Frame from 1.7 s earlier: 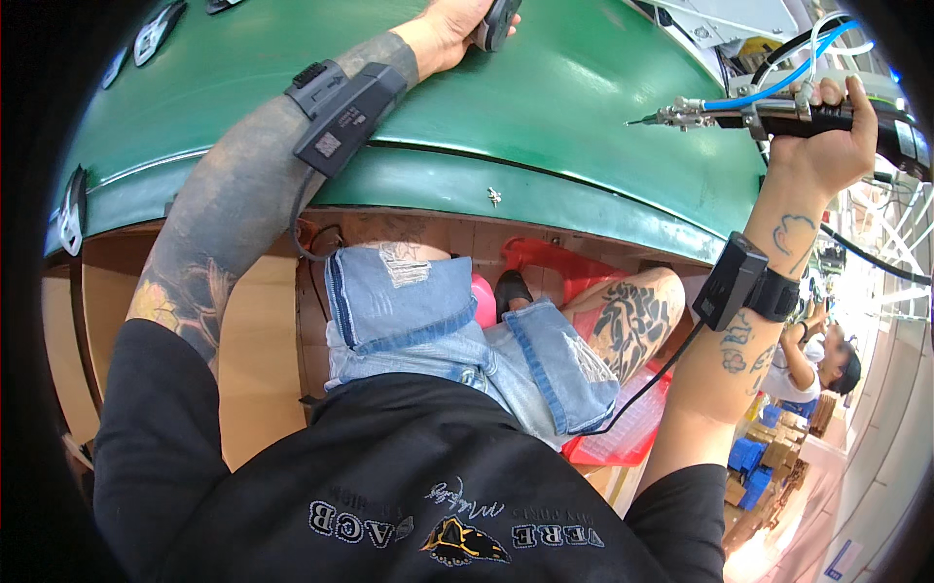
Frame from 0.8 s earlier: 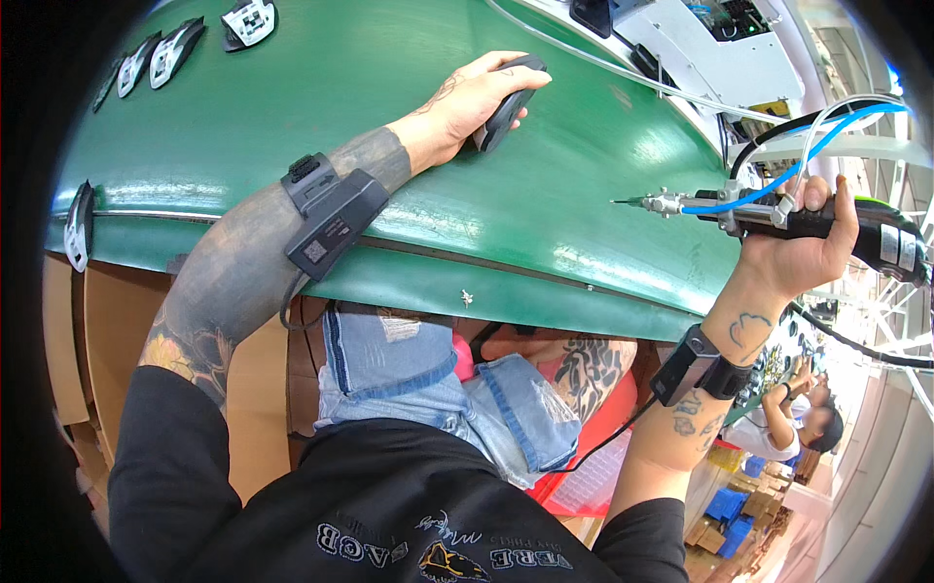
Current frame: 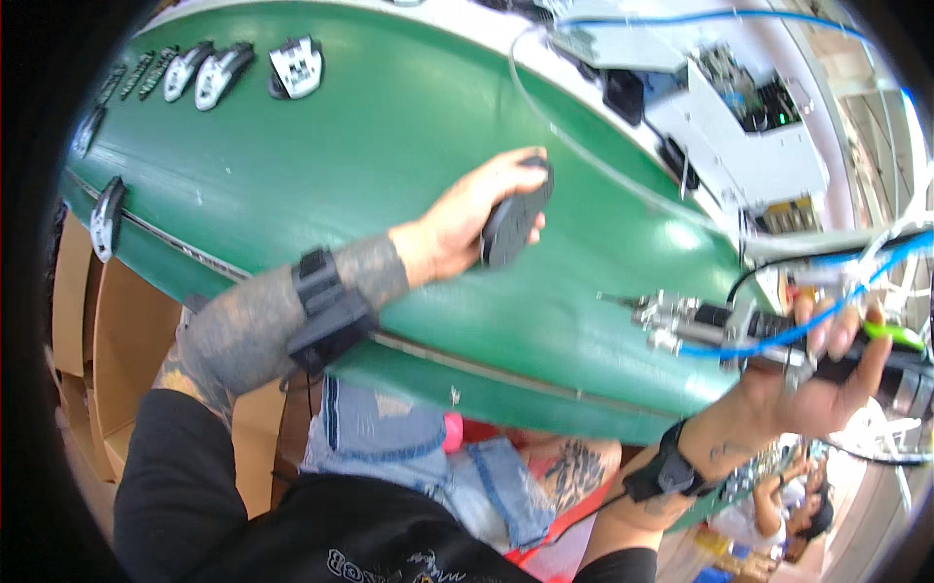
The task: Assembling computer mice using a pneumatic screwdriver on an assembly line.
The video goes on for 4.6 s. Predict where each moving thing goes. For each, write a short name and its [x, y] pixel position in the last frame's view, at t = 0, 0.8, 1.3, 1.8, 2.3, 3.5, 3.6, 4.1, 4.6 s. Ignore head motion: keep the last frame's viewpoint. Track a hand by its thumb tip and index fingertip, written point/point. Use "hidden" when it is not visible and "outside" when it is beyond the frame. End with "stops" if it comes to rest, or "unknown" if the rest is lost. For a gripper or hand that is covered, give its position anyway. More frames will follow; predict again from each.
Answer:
black pneumatic screwdriver: [781, 335] [805, 282] [838, 246] [824, 312] [812, 329] [820, 279] [821, 275] [819, 274] [827, 306]
black and white mouse: [515, 213] [523, 223] [516, 221] [504, 198] [550, 230] [616, 262] stops
left hand: [535, 176]/[544, 162] [543, 196]/[555, 192] [517, 191]/[524, 167] [506, 160]/[528, 141] [561, 192]/[556, 176] [349, 448]/[345, 440] [348, 443]/[345, 436] [325, 441]/[327, 440] [292, 474]/[296, 476]
right hand: [884, 355]/[875, 307] [888, 312]/[868, 289] [873, 205]/[850, 196] [888, 307]/[877, 277] [894, 330]/[876, 270] [827, 265]/[810, 232] [825, 256]/[807, 226] [802, 242]/[804, 226] [844, 280]/[848, 239]

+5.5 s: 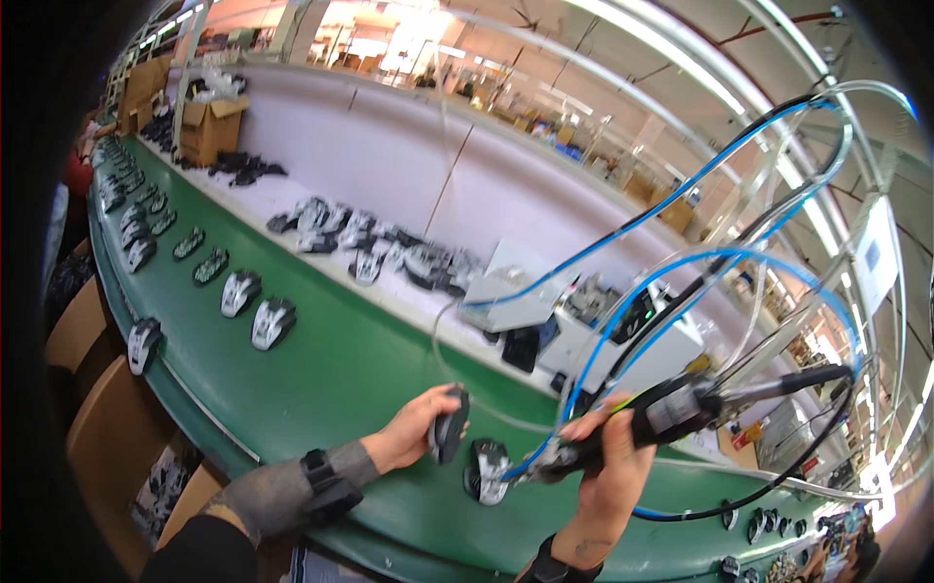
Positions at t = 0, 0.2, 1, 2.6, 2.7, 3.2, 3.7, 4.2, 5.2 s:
black pneumatic screwdriver: [630, 430] [630, 428] [607, 457] [608, 466] [606, 464] [579, 462] [578, 463] [595, 475] [618, 477]
black and white mouse: [450, 424] [451, 439] [456, 454] [431, 426] [430, 424] [423, 415] [421, 410] [421, 419] [471, 485]
left hand: [454, 404]/[463, 389] [458, 416]/[473, 409] [461, 433]/[483, 428] [439, 403]/[451, 399] [438, 401]/[451, 397] [434, 394]/[452, 387] [429, 390]/[450, 384] [423, 397]/[433, 394] [398, 361]/[386, 321]
right hand: [625, 412]/[613, 399] [677, 407]/[650, 384] [698, 456]/[659, 404] [708, 479]/[665, 420] [705, 477]/[660, 418] [696, 479]/[645, 416] [691, 474]/[643, 419] [719, 489]/[672, 426] [731, 465]/[681, 419]

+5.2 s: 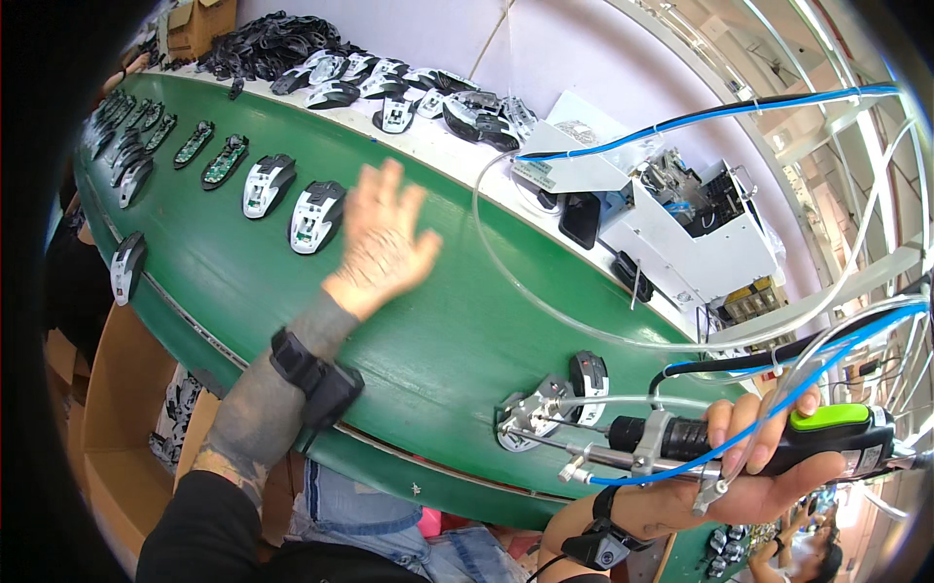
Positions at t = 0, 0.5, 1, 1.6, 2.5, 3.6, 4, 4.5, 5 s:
black pneumatic screwdriver: [722, 443] [736, 425] [726, 407] [730, 413] [710, 420] [688, 439] [679, 437] [723, 443] [731, 426]
black and white mouse: [315, 216] [477, 293] [508, 358] [493, 358] [464, 311] [471, 325] [473, 331] [487, 374] [526, 367]
black and white mouse: [267, 185] [267, 185] [267, 185] [267, 185] [267, 185] [267, 185] [267, 185] [267, 185] [335, 198]
left hand: [432, 236]/[418, 187] [486, 253]/[498, 248] [498, 308]/[532, 306] [503, 310]/[529, 316] [482, 274]/[499, 267] [485, 288]/[501, 274] [492, 296]/[510, 282] [509, 313]/[499, 284] [362, 215]/[345, 173]
right hand: [836, 466]/[808, 394] [834, 471]/[820, 395] [826, 467]/[807, 386] [834, 476]/[812, 402] [829, 481]/[814, 399] [823, 504]/[803, 415] [816, 504]/[797, 419] [833, 484]/[811, 393] [840, 455]/[819, 396]

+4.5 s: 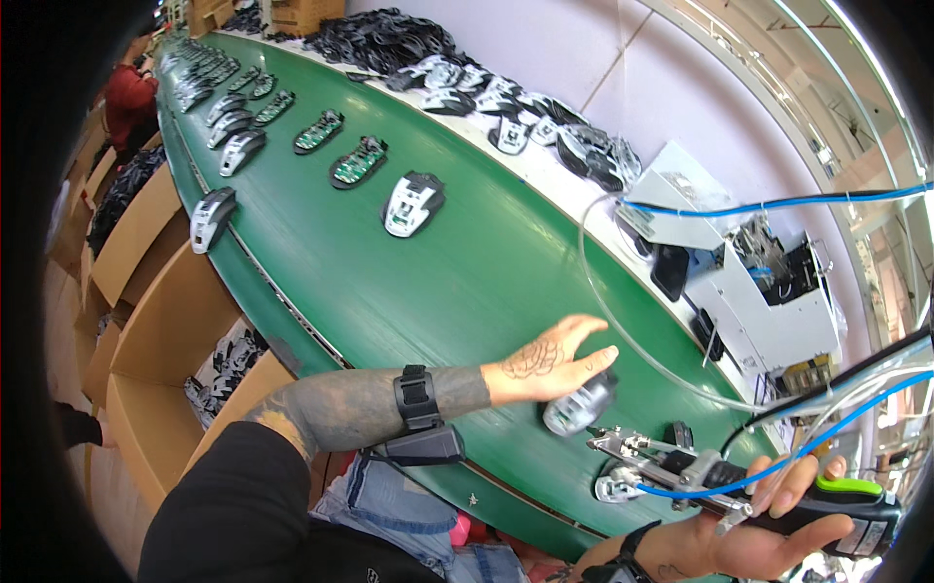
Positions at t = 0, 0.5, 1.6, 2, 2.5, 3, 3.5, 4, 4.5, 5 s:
black pneumatic screwdriver: [766, 496] [774, 484] [764, 462] [767, 472] [768, 472] [757, 475] [735, 470] [747, 496] [722, 477] [748, 467]
black and white mouse: [579, 404] [605, 424] stops
black and white mouse: [413, 204] [462, 211] [585, 381] [584, 390] [577, 369] [570, 352] [571, 338] [565, 342] [573, 359] [619, 436]
left hand: [601, 351]/[595, 322] [474, 230]/[463, 186] [597, 346]/[619, 346] [601, 353]/[619, 357] unknown
right hand: [843, 546]/[843, 461] [854, 523]/[849, 468] [846, 524]/[839, 463] [845, 539]/[848, 472] [843, 539]/[842, 472] [840, 547]/[838, 483] [835, 532]/[828, 458] [832, 580]/[832, 509] [782, 518]/[820, 461] [781, 479]/[763, 438]

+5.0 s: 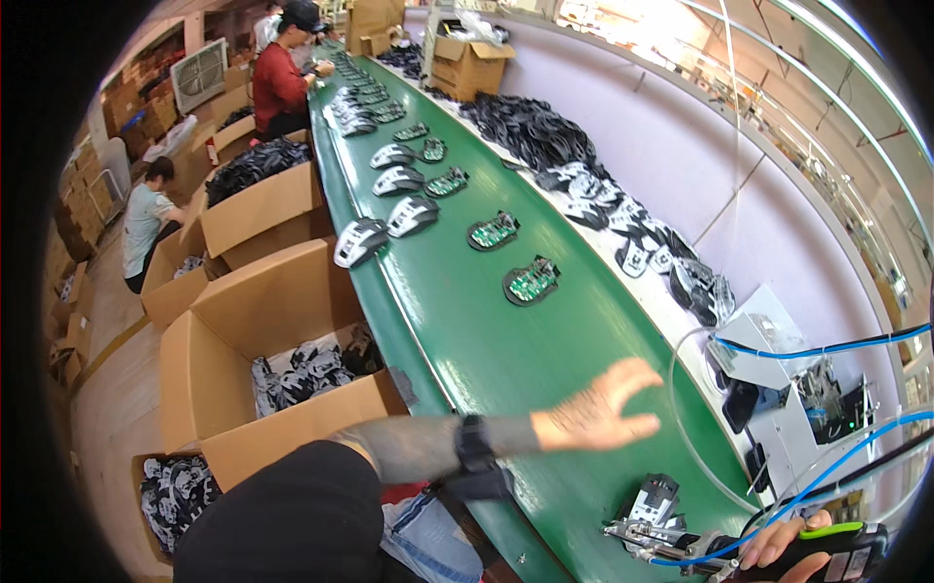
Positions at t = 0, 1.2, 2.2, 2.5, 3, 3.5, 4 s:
black pneumatic screwdriver: [766, 554] [802, 543] [800, 537] [801, 534] [801, 557] [782, 554] [771, 551]
black mouse base with circuit board: [531, 280] [542, 284] [535, 296] [543, 289] [672, 404] [636, 479] [638, 480]
white and black mouse top shell: [360, 242] [537, 280] [535, 296] [543, 289] hidden hidden hidden
white and black mouse top shell: [413, 216] [413, 216] [506, 247] [534, 281] stops
left hand: [640, 417]/[647, 374] [558, 300]/[555, 269] [529, 260]/[523, 236] [565, 317]/[560, 285] [691, 378]/[703, 388] [661, 456]/[677, 452] [661, 457]/[677, 455]
right hand: [790, 566]/[782, 532] [821, 539]/[809, 503] [812, 522]/[804, 498] [807, 523]/[800, 503] [842, 563]/[835, 525] unknown

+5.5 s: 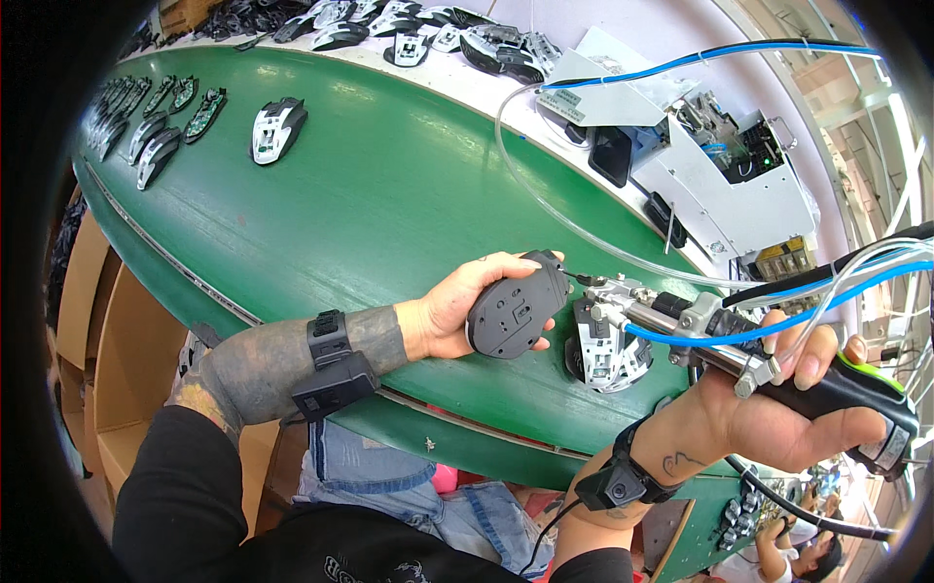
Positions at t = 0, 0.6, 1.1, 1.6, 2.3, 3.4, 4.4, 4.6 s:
black pneumatic screwdriver: [766, 357] [772, 365] [772, 362] [711, 383] [681, 365] [739, 404] [690, 413] [690, 413]
black mouse base with circuit board: [517, 305] [520, 309] [525, 303] [504, 250] [503, 253] [532, 258] [489, 260] [489, 260]
left hand: [533, 265]/[561, 263] [534, 269]/[562, 266] [542, 265]/[564, 258] [499, 211]/[530, 201] [500, 210]/[529, 204] [537, 284]/[548, 232] [295, 440]/[282, 439] [290, 438]/[278, 438]
right hand: [876, 453]/[858, 334] [876, 455]/[862, 344] [881, 459]/[866, 345] [878, 447]/[855, 346] [865, 462]/[834, 342] [877, 422]/[819, 315] [611, 491]/[604, 503] [545, 503]/[542, 504]

